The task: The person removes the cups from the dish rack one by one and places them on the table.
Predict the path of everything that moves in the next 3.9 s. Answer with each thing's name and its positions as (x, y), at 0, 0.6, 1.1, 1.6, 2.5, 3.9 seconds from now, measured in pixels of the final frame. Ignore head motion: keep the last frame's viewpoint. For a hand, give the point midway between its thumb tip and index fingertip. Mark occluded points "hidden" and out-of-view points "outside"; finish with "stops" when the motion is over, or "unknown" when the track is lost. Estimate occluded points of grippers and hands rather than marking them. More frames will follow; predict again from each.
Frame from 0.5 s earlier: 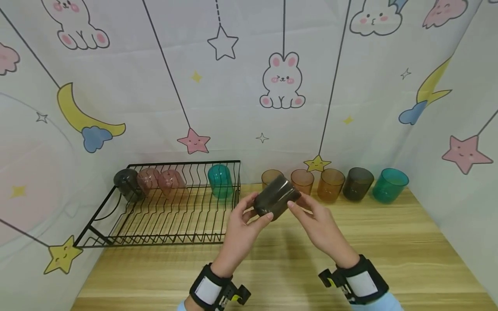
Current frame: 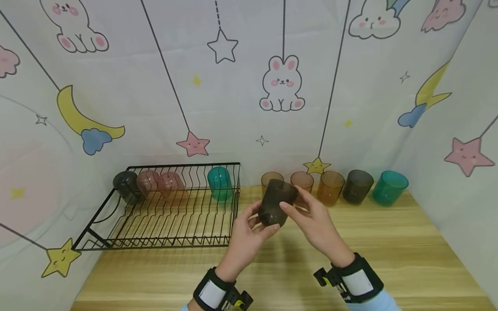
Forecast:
smoky black cup: (277, 203) (276, 208) (277, 210) (292, 204) (353, 203) (397, 209)
left hand: (267, 211) (270, 217) (270, 218) (265, 211) (264, 216) (266, 226)
right hand: (282, 193) (276, 198) (276, 201) (291, 197) (354, 196) (398, 203)

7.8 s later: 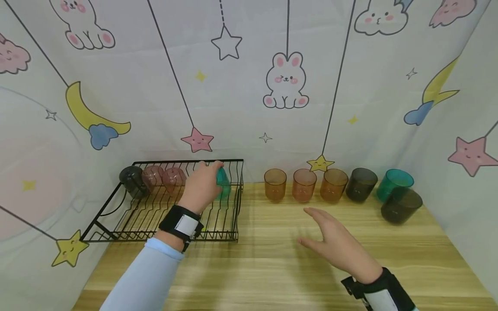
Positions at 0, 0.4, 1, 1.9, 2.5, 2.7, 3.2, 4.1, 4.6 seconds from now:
teal cup: (221, 181) (220, 166) (246, 178) (275, 198) (278, 203) (281, 206) (282, 213) (281, 215) (291, 211)
left hand: (218, 175) (216, 161) (239, 175) (264, 205) (270, 206) (273, 209) (279, 217) stops
right hand: (295, 220) (301, 208) (304, 203) (292, 204) (290, 201) (290, 200) (283, 204) (280, 207) (290, 203)

